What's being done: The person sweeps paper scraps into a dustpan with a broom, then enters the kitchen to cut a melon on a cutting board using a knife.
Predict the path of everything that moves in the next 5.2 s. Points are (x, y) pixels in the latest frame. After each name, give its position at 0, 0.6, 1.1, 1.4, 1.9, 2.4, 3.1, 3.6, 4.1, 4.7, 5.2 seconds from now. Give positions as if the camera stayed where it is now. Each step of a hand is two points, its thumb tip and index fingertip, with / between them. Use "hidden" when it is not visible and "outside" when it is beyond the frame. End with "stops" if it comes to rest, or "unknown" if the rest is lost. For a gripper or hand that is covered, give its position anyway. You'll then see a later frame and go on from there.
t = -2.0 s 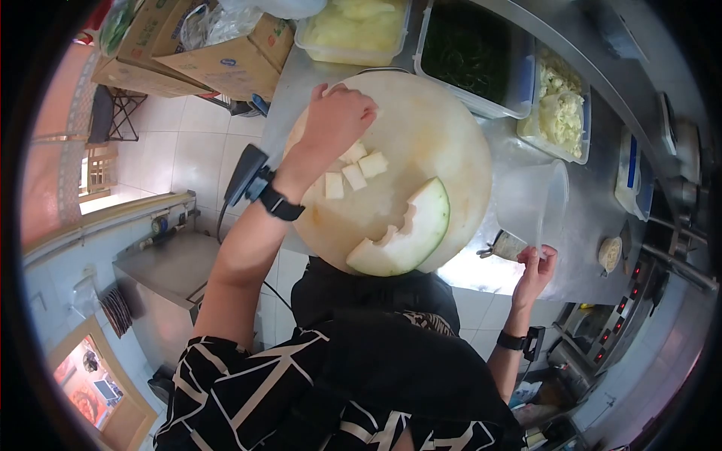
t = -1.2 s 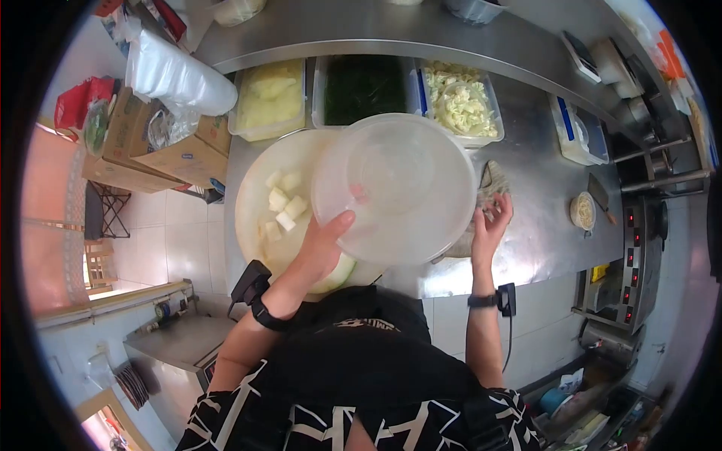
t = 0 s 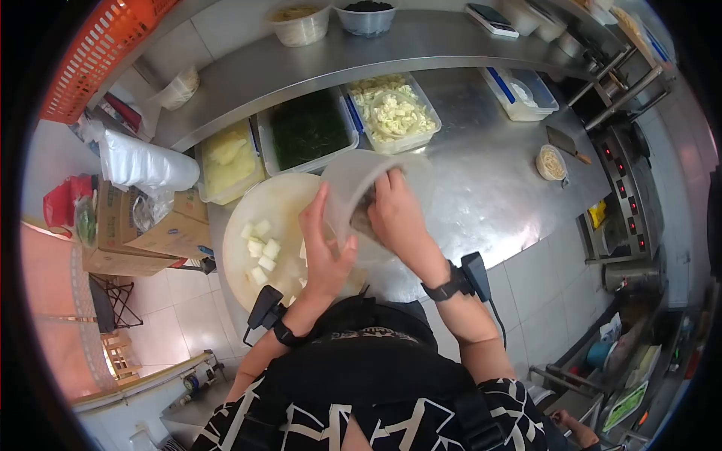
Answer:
clear round plastic tub: (363, 203) (378, 205) (387, 215) (390, 217) (391, 225) (375, 213) (378, 196) (381, 195) (344, 163) (399, 198) (420, 215)
clear round plastic tub: hidden hidden hidden hidden hidden hidden (406, 187) (417, 186) (469, 187) hidden hidden
grey-brown cloth rag: (367, 214) (386, 259) (397, 258) (396, 260) (395, 267) (389, 246) (399, 232) (401, 229) (483, 226) (465, 213) (419, 214)
left hand: (355, 236)/(327, 188) (375, 243)/(345, 186) (377, 266)/(358, 192) (377, 266)/(359, 194) (374, 271)/(364, 197) (373, 259)/(353, 190) (378, 233)/(346, 181) (382, 227)/(352, 183) (294, 195)/(283, 166) (366, 247)/(341, 181) (402, 233)/(388, 186)
right hand: (372, 210)/(376, 189) (373, 273)/(368, 238) (386, 283)/(369, 247) (385, 289)/(365, 250) (385, 288)/(368, 251) (371, 272)/(375, 252) (390, 250)/(398, 237) (390, 253)/(404, 238) (457, 237)/(467, 234) (435, 239)/(431, 231) (389, 243)/(400, 225)

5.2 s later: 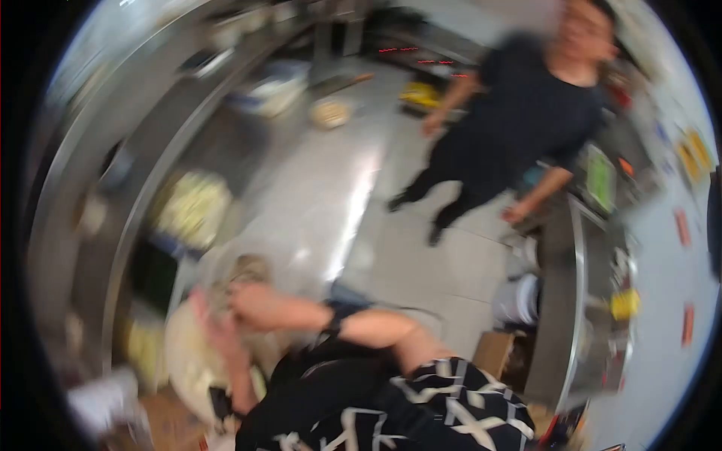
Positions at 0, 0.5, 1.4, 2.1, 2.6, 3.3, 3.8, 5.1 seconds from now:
clear round plastic tub: (231, 288) (229, 299) (180, 303) (256, 285) (259, 274) (249, 261) (243, 258) (246, 214)
clear round plastic tub: hidden (257, 246) (257, 246) (300, 217) (281, 262) hidden hidden hidden
grey-brown cloth rag: (246, 276) (250, 290) (326, 256) (355, 229) (343, 265) (317, 187) stops
left hand: (225, 317)/(196, 294) (226, 327)/(193, 306) (170, 343)/(157, 329) (238, 298)/(222, 293) (248, 286)/(225, 272) (244, 285)/(243, 293) (253, 389)/(239, 387) (282, 245)/(272, 247)
right hand: (243, 319)/(236, 301) (245, 321)/(237, 305) (295, 252)/(317, 249) (320, 218)/(316, 219) (307, 256)/(310, 260) (320, 174)/(327, 169) (273, 240)/(277, 239) (344, 89)/(348, 77)

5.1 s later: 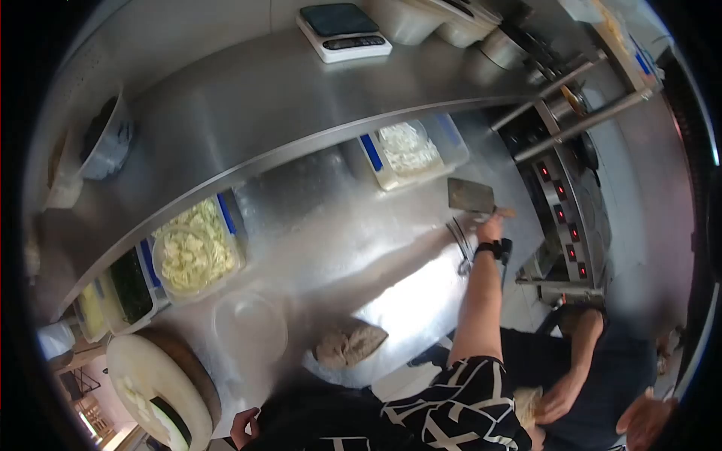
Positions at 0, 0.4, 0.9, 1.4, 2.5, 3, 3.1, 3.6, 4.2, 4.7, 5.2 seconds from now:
cleaver with wooden handle: (473, 196) (471, 194) (451, 241) (253, 441) (167, 445) (149, 443) (149, 443) (149, 438) (140, 430) (136, 438) (144, 447)
left hand: (262, 420)/(252, 410) (280, 399)/(270, 385) (231, 434)/(228, 426) (159, 443)/(154, 438) outside/(161, 442) (175, 439)/(169, 433) (174, 439)/(168, 433) (171, 438)/(168, 432) (172, 435)/(166, 424) (169, 441)/(145, 426) (177, 441)/(154, 427)
right hand: (475, 225)/(491, 215) (488, 221)/(497, 208) (464, 255)/(474, 256) (314, 434)/(318, 436) outside outside/(198, 443) outside/(197, 442) (207, 448)/(194, 440) (195, 442)/(187, 432) (198, 449)/(190, 439) outside

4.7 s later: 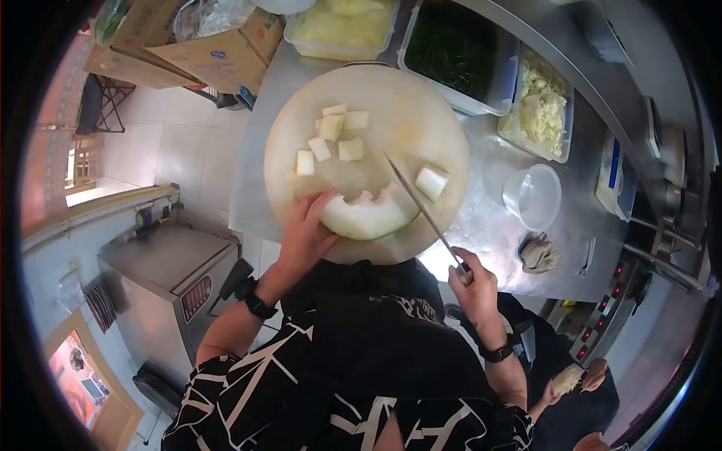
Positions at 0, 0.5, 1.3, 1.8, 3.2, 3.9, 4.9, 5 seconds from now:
cleaver with wooden handle: (421, 207) (414, 228) (416, 197) (407, 236) (402, 256) (397, 254) (434, 264) (434, 264)
winter melon wedge: (370, 218) (385, 225) (377, 226) (380, 233) (381, 236) (377, 241) (403, 254) (405, 256)
melon chunk with green rind: hidden (419, 203) (429, 190) (433, 145) stops
melon chunk with green rind: hidden hidden hidden hidden (396, 217) (394, 221) (423, 188) (423, 188)
left hand: (341, 238)/(337, 194) (360, 244)/(353, 205) (359, 245)/(346, 208) (366, 254)/(348, 230) (374, 253)/(357, 247) (374, 253)/(359, 245) (393, 263)/(397, 235) (395, 266)/(401, 239)
right hand: (451, 271)/(457, 253) (444, 295)/(452, 277) (436, 268)/(441, 252) (433, 305)/(440, 288) (430, 319)/(437, 304) (427, 311)/(434, 295) (452, 318)/(457, 300) (449, 320)/(453, 303)

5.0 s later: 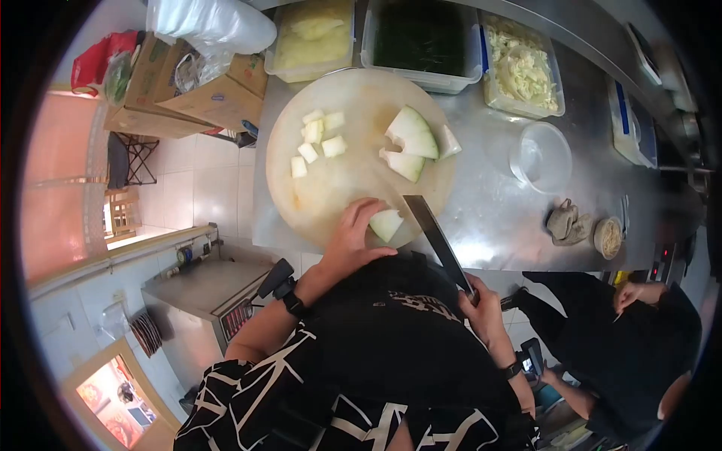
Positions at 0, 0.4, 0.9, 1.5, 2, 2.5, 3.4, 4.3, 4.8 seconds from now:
cleaver with wooden handle: (434, 239) (416, 255) (413, 241) (474, 257) (473, 238) (420, 227) (382, 225) (389, 250) (387, 222)
winter melon wedge: (386, 224) (386, 221) (388, 221) (384, 226) (374, 224) (377, 219) (379, 228) (379, 233) (369, 232)
green melon rind piece: hidden hidden hidden hidden hidden hidden hidden (372, 212) (396, 202)
left hand: (388, 242)/(384, 212) (383, 243)/(388, 238) (382, 240)/(395, 233) (394, 209)/(382, 201) (372, 229)/(376, 205) (344, 219)/(360, 204) (352, 248)/(363, 232) (354, 235)/(362, 226) (364, 226)/(366, 204)
right hand: (460, 297)/(464, 277) (453, 313)/(455, 287) (458, 296)/(455, 273) (479, 314)/(485, 298) (471, 292)/(469, 285) (447, 285)/(450, 265) (446, 266)/(432, 221) (431, 308)/(430, 264) (416, 282)/(420, 254)

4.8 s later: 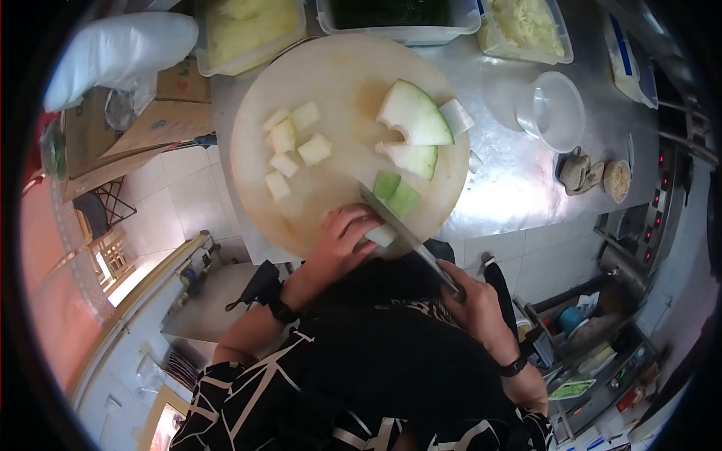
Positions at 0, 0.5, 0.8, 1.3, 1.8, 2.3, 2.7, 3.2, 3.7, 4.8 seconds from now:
cleaver with wooden handle: (403, 231) (503, 241) (518, 241) (525, 243) (524, 237) (461, 241) (509, 233) (426, 239) (454, 236) (391, 246)
winter melon wedge: (379, 235) (337, 196) (337, 196) (337, 196) (337, 196) (346, 196) (375, 205) (387, 212) stops
green melon rind piece: (386, 185) (386, 185) (401, 192) (416, 201) (425, 204) (435, 208) (494, 162) stops
green melon rind piece: (404, 200) (404, 200) (409, 197) (477, 181) (491, 186) stops
left hand: (378, 244)/(375, 223) (396, 227)/(395, 196) (410, 226)/(410, 190) (481, 225)/(486, 204) (454, 217)/(457, 194) (341, 225)/(336, 201) (367, 235)/(351, 208) (371, 254)/(379, 244) (392, 264)/(402, 256) (365, 252)/(371, 244)
right hand: (449, 294)/(448, 263) (495, 304)/(497, 297) (506, 301)/(508, 289) (512, 298)/(514, 286) (511, 292)/(513, 282) (488, 300)/(488, 283) (506, 293)/(506, 283) (467, 296)/(465, 275) (472, 305)/(467, 295) (442, 312)/(440, 276)

